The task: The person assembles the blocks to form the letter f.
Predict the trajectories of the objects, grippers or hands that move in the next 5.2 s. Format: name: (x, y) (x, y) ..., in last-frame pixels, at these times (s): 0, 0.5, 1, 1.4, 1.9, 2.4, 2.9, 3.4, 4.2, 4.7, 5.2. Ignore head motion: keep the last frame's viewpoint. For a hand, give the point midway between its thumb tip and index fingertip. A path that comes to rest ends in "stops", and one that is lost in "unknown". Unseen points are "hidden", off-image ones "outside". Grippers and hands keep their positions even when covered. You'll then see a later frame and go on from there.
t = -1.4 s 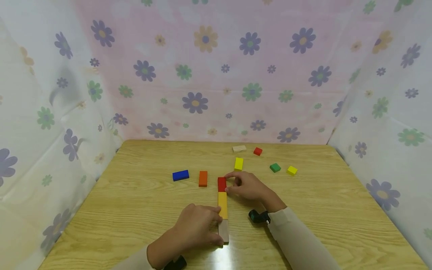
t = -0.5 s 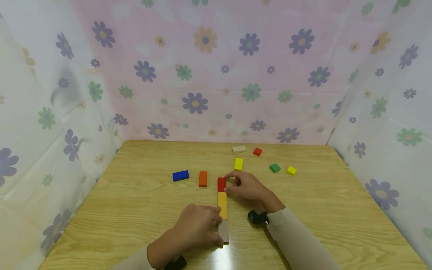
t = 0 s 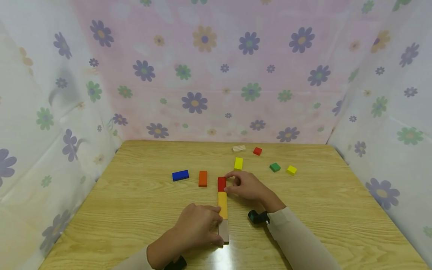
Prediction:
left hand: (228, 235) (228, 235) (227, 237) (227, 237) (227, 236) (227, 236) (227, 236) (227, 226) (220, 208) (216, 195) (213, 185)

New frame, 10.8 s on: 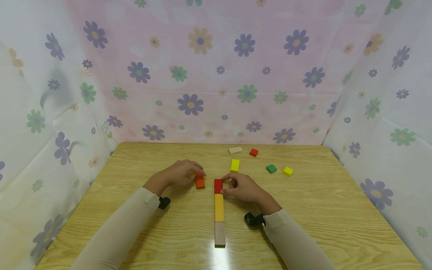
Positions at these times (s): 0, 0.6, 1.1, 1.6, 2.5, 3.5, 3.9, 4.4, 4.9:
left hand: (202, 179) (204, 179) (204, 181) (205, 183) (206, 181) (209, 182) stops

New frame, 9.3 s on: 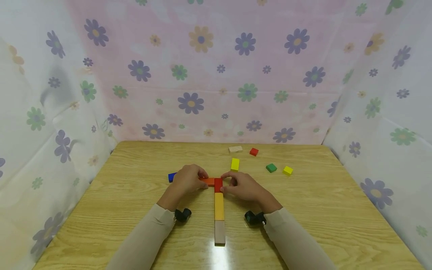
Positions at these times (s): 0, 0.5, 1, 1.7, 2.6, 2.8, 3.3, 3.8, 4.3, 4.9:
long bright yellow block: (235, 164) (235, 164) (235, 164) (235, 165) (236, 165) (237, 164) (236, 165) (234, 170) (234, 173) (233, 178)
right hand: (224, 184) (232, 172) (238, 165) (239, 165) (241, 166) (240, 165) (240, 167) (238, 172) (238, 176) (237, 181)

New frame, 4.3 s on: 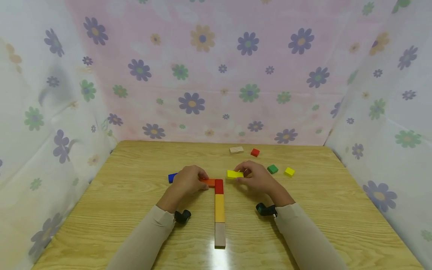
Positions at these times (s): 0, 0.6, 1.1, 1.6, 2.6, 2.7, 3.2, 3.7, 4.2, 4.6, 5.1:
long bright yellow block: (235, 175) (234, 180) (233, 183) stops
right hand: (239, 177) (238, 182) (236, 185) stops

